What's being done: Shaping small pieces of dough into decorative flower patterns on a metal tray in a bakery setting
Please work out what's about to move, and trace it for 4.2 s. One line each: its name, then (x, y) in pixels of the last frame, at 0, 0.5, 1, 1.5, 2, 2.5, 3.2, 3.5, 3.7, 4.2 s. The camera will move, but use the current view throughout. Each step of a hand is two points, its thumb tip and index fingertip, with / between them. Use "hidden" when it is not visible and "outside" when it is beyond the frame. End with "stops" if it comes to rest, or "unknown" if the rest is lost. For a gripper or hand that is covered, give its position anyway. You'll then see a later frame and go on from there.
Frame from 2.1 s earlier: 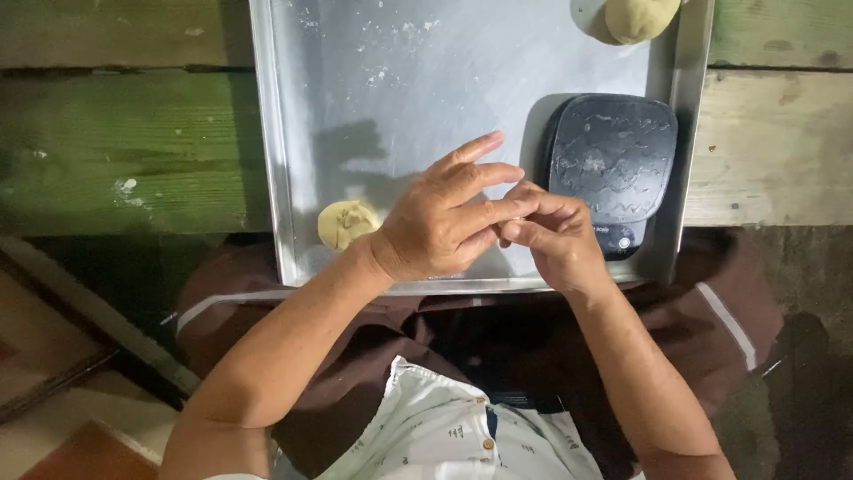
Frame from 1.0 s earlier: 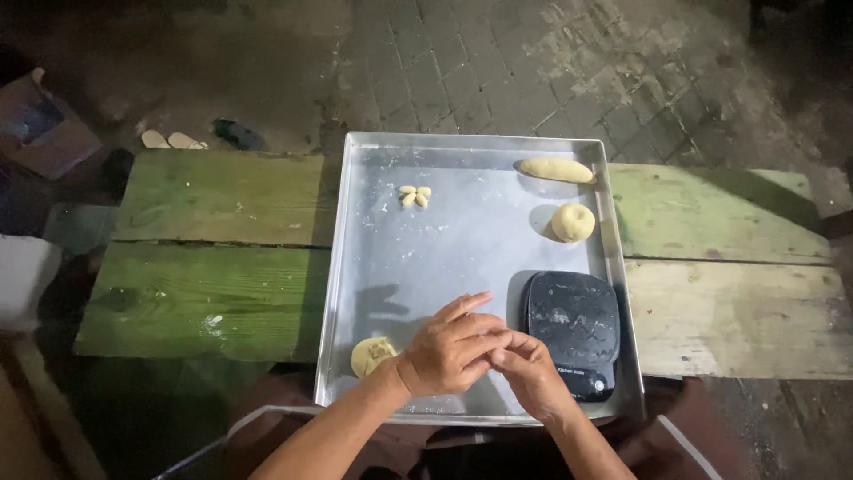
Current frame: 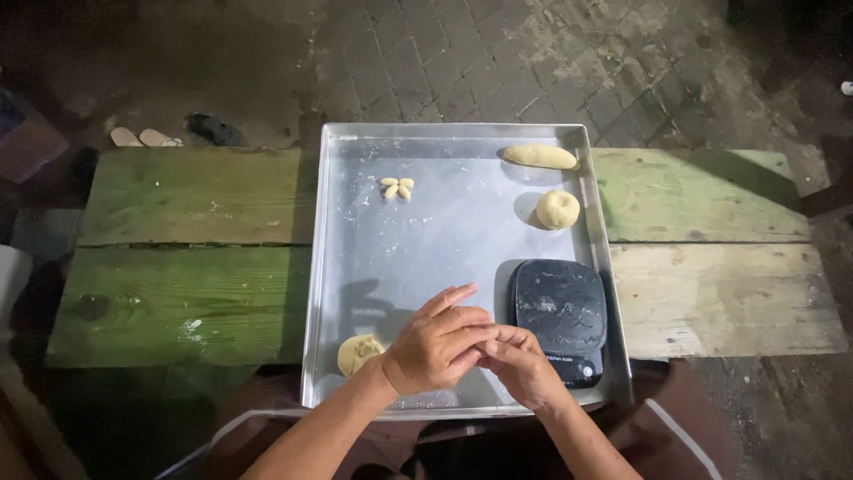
left hand: (484, 334)/(494, 331) (487, 335)/(496, 332) (482, 335)/(494, 330) (494, 345)/(495, 335) (497, 345)/(497, 325) (495, 322)/(503, 327) (439, 295)/(480, 275) (428, 296)/(478, 274) (407, 291)/(470, 273) (434, 296)/(498, 311)
right hand: (486, 342)/(468, 344) (482, 345)/(484, 355) (481, 348)/(480, 343) (477, 348)/(482, 348) (485, 336)/(480, 329) (490, 340)/(494, 319) (452, 383)/(448, 307) (433, 387)/(445, 297) (413, 433)/(428, 312) (419, 391)/(432, 287)

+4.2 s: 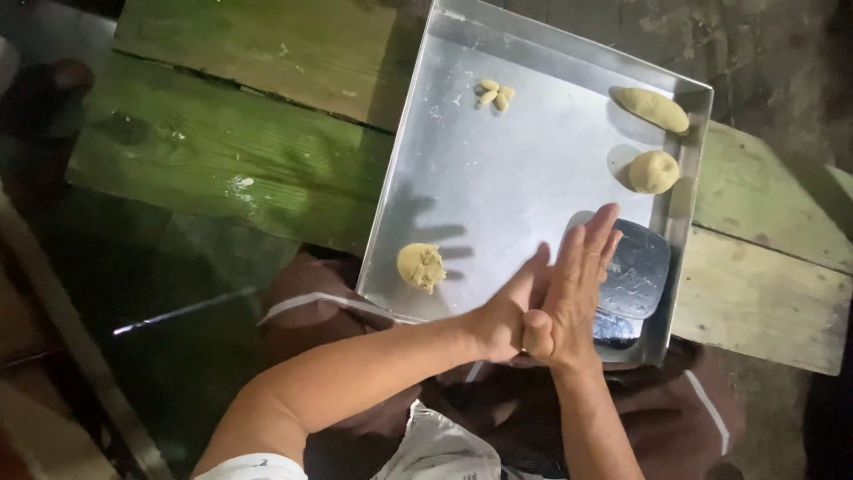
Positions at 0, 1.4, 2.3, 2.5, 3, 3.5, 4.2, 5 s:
left hand: (542, 232)/(607, 265) (518, 237)/(604, 228) (520, 232)/(602, 232) (513, 242)/(576, 210) (532, 236)/(609, 238) (515, 222)/(602, 207) (516, 210)/(583, 199) (508, 212)/(585, 204)
right hand: (532, 326)/(578, 224) (527, 334)/(572, 240) (528, 324)/(577, 233) (476, 366)/(525, 255) (541, 314)/(593, 223) (531, 307)/(573, 223) (488, 344)/(525, 243) (496, 345)/(541, 237)

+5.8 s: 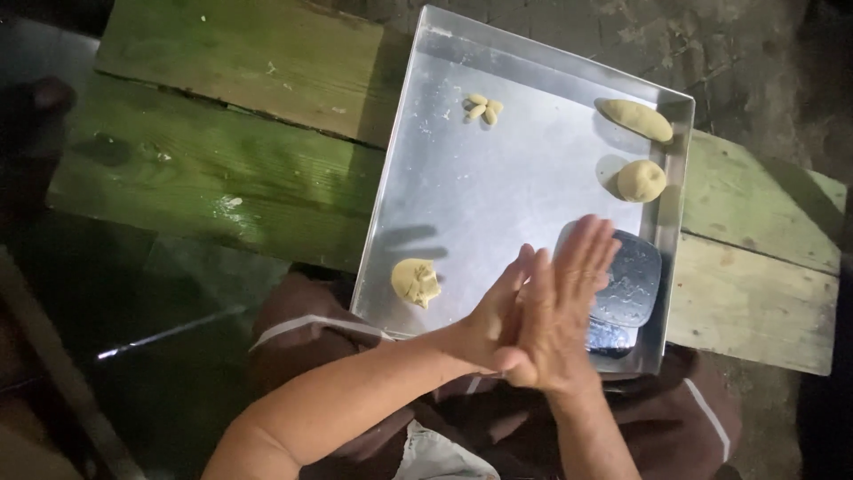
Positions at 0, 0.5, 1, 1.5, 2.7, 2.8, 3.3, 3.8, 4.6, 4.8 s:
left hand: (494, 234)/(581, 223) (492, 220)/(575, 212) (500, 232)/(580, 229) (469, 374)/(507, 244) (499, 216)/(565, 207) (514, 230)/(578, 217) (512, 246)/(550, 185) (529, 263)/(542, 186) (533, 246)/(546, 185) (550, 277)/(567, 214)
right hand: (506, 363)/(549, 253) (464, 385)/(500, 277) (506, 346)/(551, 242) (494, 356)/(536, 250) (488, 361)/(525, 254) (508, 355)/(542, 252) (558, 282)/(590, 209) (562, 308)/(568, 222) (581, 293)/(560, 220) (575, 298)/(547, 232)

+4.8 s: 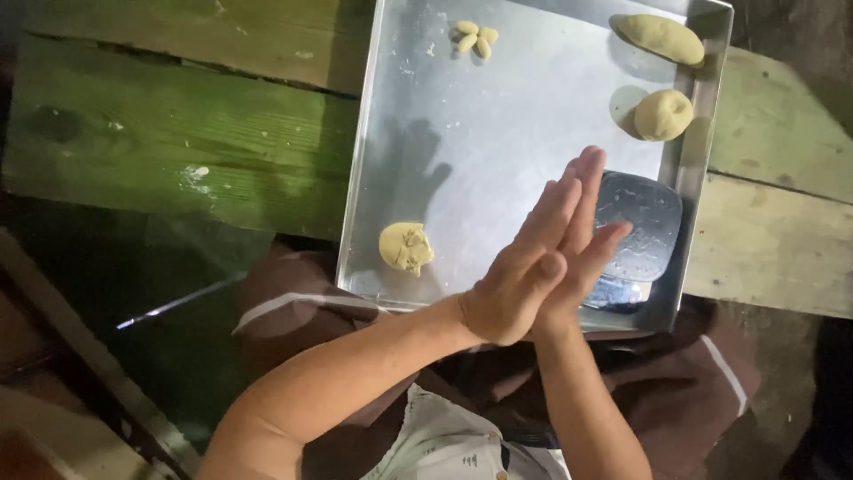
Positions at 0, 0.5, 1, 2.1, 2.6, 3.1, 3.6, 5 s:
small oval dough petal: hidden hidden hidden (532, 207) (522, 198) (451, 34) (461, 118) hidden
left hand: (552, 249)/(575, 170) (550, 239)/(570, 160) (547, 225)/(561, 151) (506, 161)/(556, 168) (529, 184)/(532, 170) (479, 46)/(492, 43) (461, 93)/(464, 94) (476, 17)/(488, 23)
right hand: (583, 267)/(553, 189) (581, 245)/(551, 186) (599, 229)/(578, 159) (661, 186)/(651, 132) (667, 256)/(639, 204) (715, 275)/(686, 218) (682, 273)/(668, 221) (616, 272)/(622, 223)

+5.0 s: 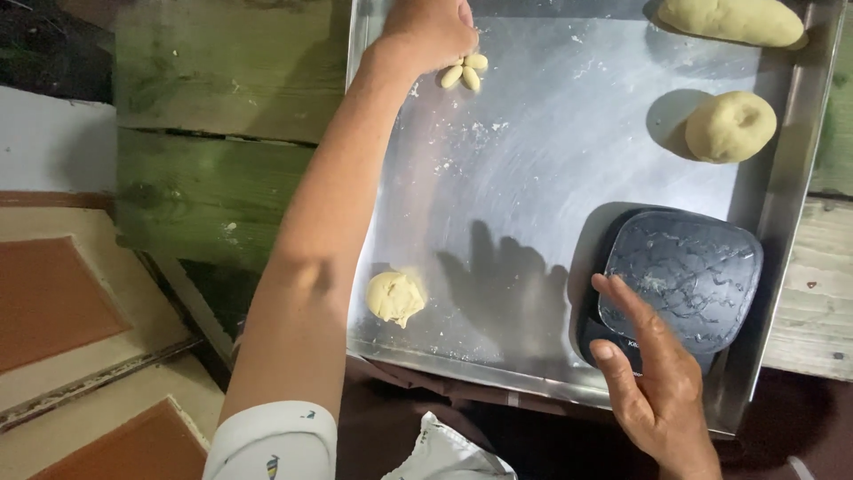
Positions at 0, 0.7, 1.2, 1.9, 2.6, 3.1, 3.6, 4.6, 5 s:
torn lump of dough: (396, 295) (396, 295) (396, 295) (396, 295) (404, 285) (412, 272) (404, 287) (406, 305) (409, 300)
left hand: (448, 45)/(464, 47) (421, 22)/(453, 14) (441, 64)/(461, 68) (405, 252)/(401, 247) (393, 306)/(390, 289) (394, 300)/(406, 281) (405, 297)/(406, 262) (403, 306)/(400, 284) (404, 307)/(409, 284)
right hand: (600, 348)/(617, 283) (599, 346)/(609, 284) (585, 343)/(591, 288) (509, 327)/(512, 298) (421, 311)/(424, 300) (432, 294)/(436, 285) (635, 316)/(650, 311) (479, 335)/(473, 333) (424, 309)/(423, 295)

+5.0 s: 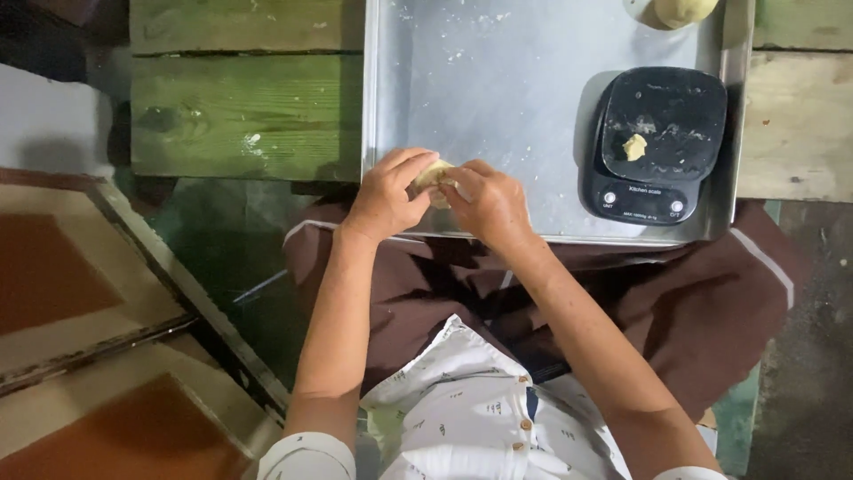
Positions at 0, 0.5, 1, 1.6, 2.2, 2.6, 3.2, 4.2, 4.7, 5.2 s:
small pinch of dough: (634, 147) (634, 147) (630, 144) (519, 190) (501, 194) (513, 200) (513, 208) (508, 212) (505, 215) (514, 202)
left hand: (430, 188)/(436, 157) (430, 179)/(432, 154) (434, 176)/(431, 147) (518, 196)/(519, 181) (491, 191)/(508, 185) (511, 210)/(516, 202) (514, 210)/(511, 195) (509, 207)/(506, 197) (501, 211)/(511, 207) (512, 198)/(511, 202)
right hand: (448, 189)/(446, 176) (484, 195)/(486, 192) (626, 151)/(640, 129) (522, 196)/(518, 198) (509, 207)/(503, 194) (518, 207)/(520, 202) (522, 198)/(518, 214) (511, 219)/(512, 207) (513, 218)/(501, 197) (510, 210)/(518, 193)

